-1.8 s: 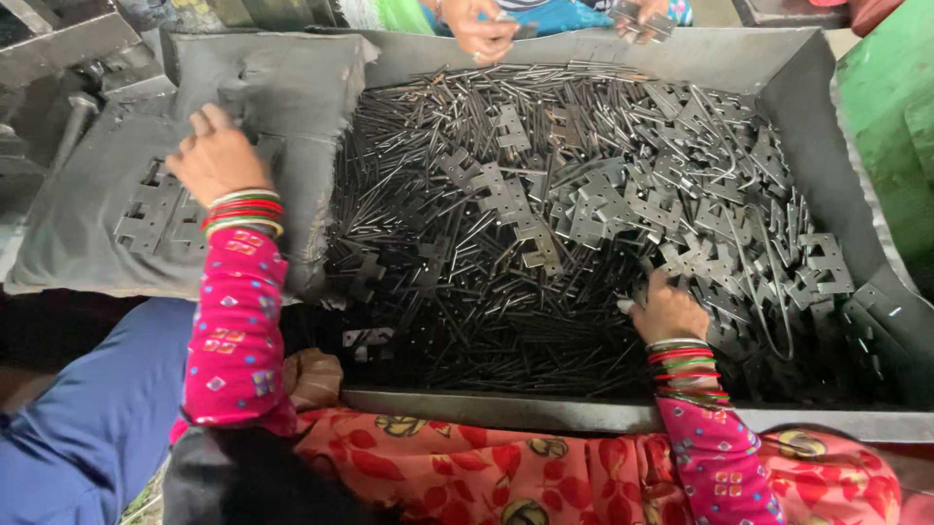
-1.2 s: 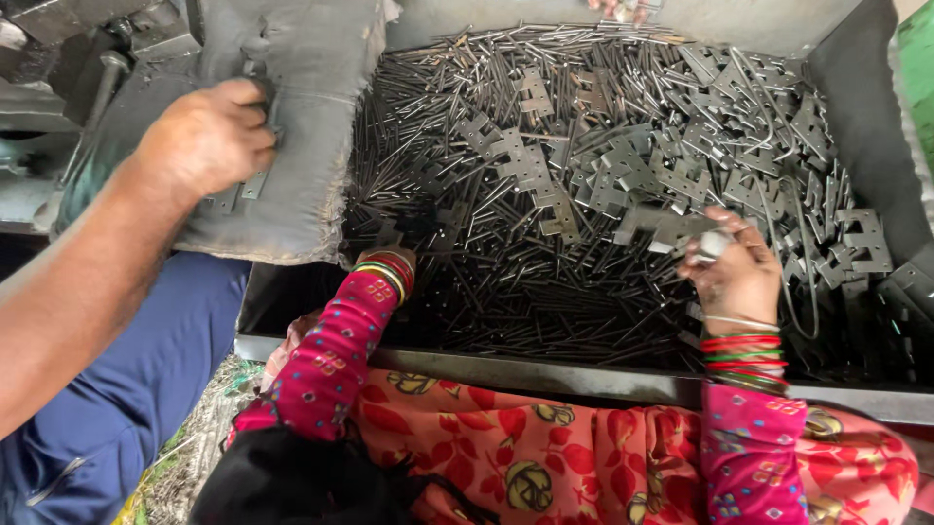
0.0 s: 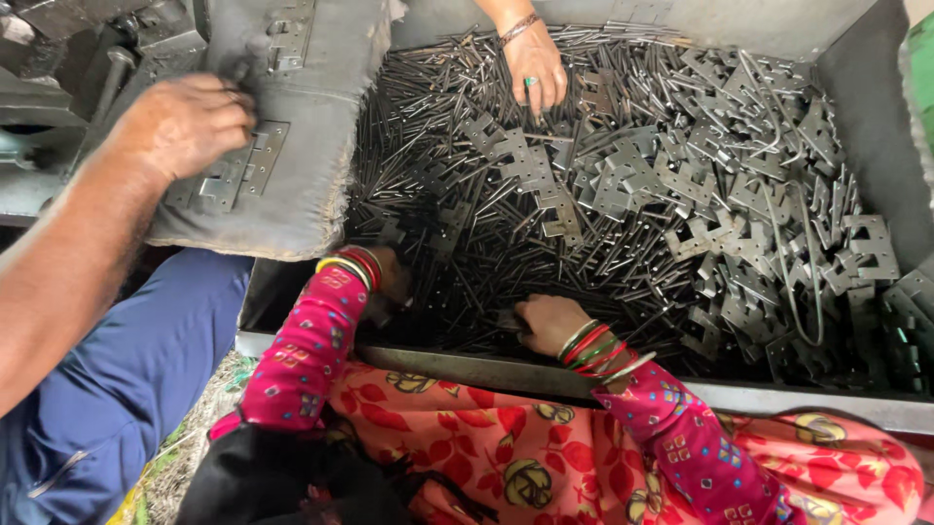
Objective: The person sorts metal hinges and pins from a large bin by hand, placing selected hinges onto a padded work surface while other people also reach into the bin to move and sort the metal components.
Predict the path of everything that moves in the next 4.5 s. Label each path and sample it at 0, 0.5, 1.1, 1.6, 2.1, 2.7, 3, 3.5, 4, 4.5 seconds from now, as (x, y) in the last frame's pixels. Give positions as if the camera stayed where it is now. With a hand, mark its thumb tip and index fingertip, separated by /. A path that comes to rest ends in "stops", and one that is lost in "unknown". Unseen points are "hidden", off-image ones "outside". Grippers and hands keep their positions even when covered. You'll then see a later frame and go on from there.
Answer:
notched metal hinge leaf: (509, 319) (615, 260) (542, 265) (501, 194) (283, 95) (262, 114) (262, 114) (262, 114) hidden hidden
notched metal hinge leaf: (379, 306) (463, 244) (530, 250) (495, 197) (280, 95) (281, 116) (281, 116) (281, 116) hidden hidden
thin metal hinge pin: hidden (574, 269) (603, 268) hidden hidden hidden hidden hidden hidden hidden
notched metal hinge leaf: hidden hidden hidden hidden hidden (732, 247) (545, 285) (503, 281) (620, 270) (601, 274)
notched metal hinge leaf: hidden hidden hidden hidden hidden hidden hidden (436, 185) (507, 195) (570, 239)
thin metal hinge pin: hidden hidden hidden hidden hidden hidden hidden (474, 277) (584, 288) hidden
left hand: (394, 282)/(403, 278) (475, 241)/(481, 236) (534, 274)/(532, 247) (479, 223)/(479, 199) (275, 105)/(268, 97) (405, 226)/(402, 225) (392, 235)/(387, 235) (429, 185)/(423, 183) (496, 188)/(501, 164) (583, 266)/(576, 235)
right hand: (529, 335)/(526, 316) (600, 247)/(586, 239) (591, 266)/(595, 245) (673, 229)/(690, 223) (663, 232)/(681, 227) (788, 211)/(705, 222) (526, 300)/(531, 281) (496, 296)/(507, 283) (623, 248)/(607, 243) (621, 249)/(605, 237)

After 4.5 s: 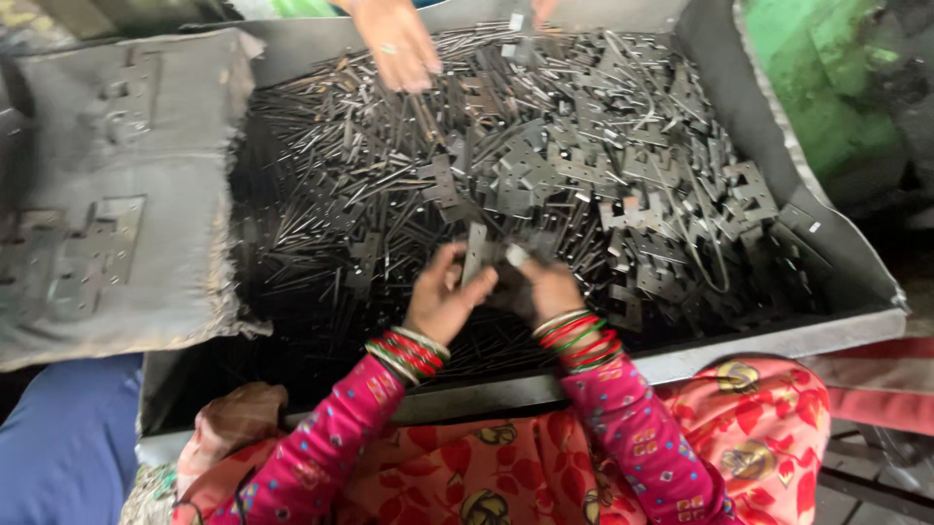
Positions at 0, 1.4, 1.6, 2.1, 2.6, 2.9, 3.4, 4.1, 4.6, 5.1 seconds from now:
notched metal hinge leaf: (514, 280) (172, 148) (165, 154) (146, 168) hidden hidden hidden hidden hidden hidden
notched metal hinge leaf: (476, 254) (172, 148) (169, 153) (160, 163) hidden hidden hidden hidden hidden hidden
notched metal hinge leaf: hidden (554, 260) (544, 278) (623, 248) (483, 282) (572, 247) (507, 298) (174, 161) (135, 220) (135, 220)
notched metal hinge leaf: hidden hidden hidden hidden (382, 236) (396, 235) (502, 298) (175, 161) (158, 219) (158, 219)
notched metal hinge leaf: hidden hidden hidden hidden hidden hidden hidden (587, 243) (592, 246) (560, 255)
left hand: (489, 280)/(477, 251) (173, 198)/(141, 156) (204, 178)/(153, 148) (366, 269)/(354, 261) (381, 248)/(374, 238) (402, 225)/(408, 223) (515, 307)/(500, 268) (179, 206)/(172, 195) (379, 218)/(361, 208) (466, 260)/(465, 254)
right hand: (523, 255)/(508, 245) (609, 244)/(604, 235) (592, 251)/(584, 238) (611, 248)/(592, 228) (498, 292)/(500, 279) (543, 249)/(546, 240) (520, 268)/(502, 274) (593, 262)/(612, 246) (603, 246)/(598, 232) (544, 271)/(557, 258)

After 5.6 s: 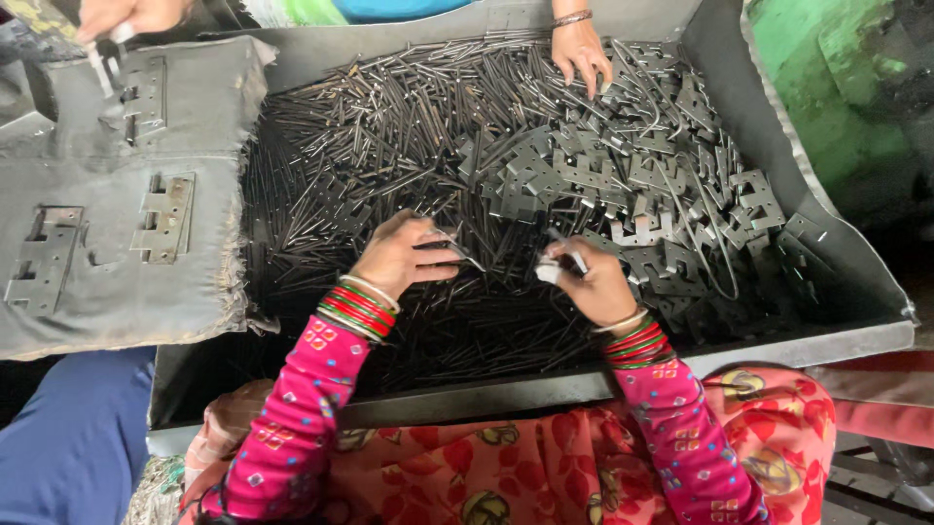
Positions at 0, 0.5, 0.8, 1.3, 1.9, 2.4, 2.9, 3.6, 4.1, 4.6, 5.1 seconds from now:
notched metal hinge leaf: (569, 254) (587, 263) (523, 279) (167, 149) (68, 245) stops
notched metal hinge leaf: (455, 245) (434, 227) (512, 283) (170, 149) (88, 244) stops
notched metal hinge leaf: hidden hidden hidden (568, 220) (587, 228) (585, 257) (542, 247) (520, 226) (597, 244) (603, 244) (594, 248)
notched metal hinge leaf: hidden hidden hidden hidden hidden hidden (312, 165) (416, 245) (467, 265) (471, 290) (474, 310)
notched metal hinge leaf: hidden hidden hidden hidden hidden hidden (311, 174) (451, 312) (472, 342) stops
thin metal hinge pin: hidden hidden hidden hidden hidden hidden hidden (479, 227) (570, 262) (571, 270) (566, 275)
left hand: (428, 223)/(428, 229) (430, 230)/(421, 200) (510, 299)/(503, 265) (189, 202)/(165, 173) (328, 197)/(324, 189) (329, 236)/(331, 210) (313, 178)/(302, 174) (364, 204)/(411, 241) (455, 265)/(458, 258) (467, 298)/(455, 281) (462, 300)/(461, 292)
right hand: (549, 274)/(552, 258) (568, 251)/(548, 242) (522, 277)/(512, 254) (567, 244)/(585, 227) (637, 218)/(625, 203) (593, 247)/(572, 242) (538, 255)/(526, 249) (515, 245)/(522, 227) (593, 218)/(585, 215) (585, 235)/(583, 223) (577, 237)/(579, 225)

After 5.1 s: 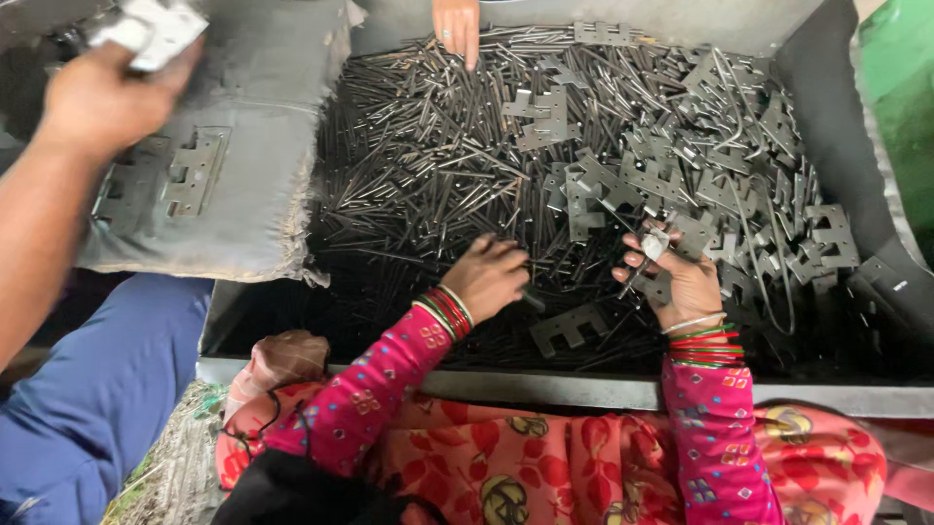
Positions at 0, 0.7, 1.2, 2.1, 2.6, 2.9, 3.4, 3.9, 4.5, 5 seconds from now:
notched metal hinge leaf: (668, 257) (527, 218) (293, 112) (217, 167) hidden hidden hidden hidden hidden hidden
notched metal hinge leaf: (528, 298) (521, 222) (292, 112) (237, 167) hidden hidden hidden hidden hidden hidden
notched metal hinge leaf: (569, 330) (544, 328) (535, 327) (618, 279) (538, 335) (539, 339) (583, 286) (572, 281) (190, 144) (185, 181)
notched metal hinge leaf: hidden hidden hidden hidden (372, 197) (426, 197) (425, 206) (555, 278) (189, 144) (207, 181)
left hand: (519, 286)/(518, 278) (507, 249)/(510, 217) (282, 158)/(281, 150) (178, 168)/(202, 158) (362, 190)/(349, 185) (430, 188)/(414, 171) (415, 169)/(414, 170) (562, 293)/(543, 256) (185, 160)/(180, 154) (220, 240)/(213, 240)
right hand: (652, 242)/(657, 229) (549, 309)/(552, 280) (561, 326)/(552, 300) (620, 280)/(601, 269) (548, 362)/(547, 331) (550, 364)/(550, 335) (557, 317)/(559, 304) (586, 270)/(558, 277) (659, 299)/(663, 278) (659, 279)/(672, 262)

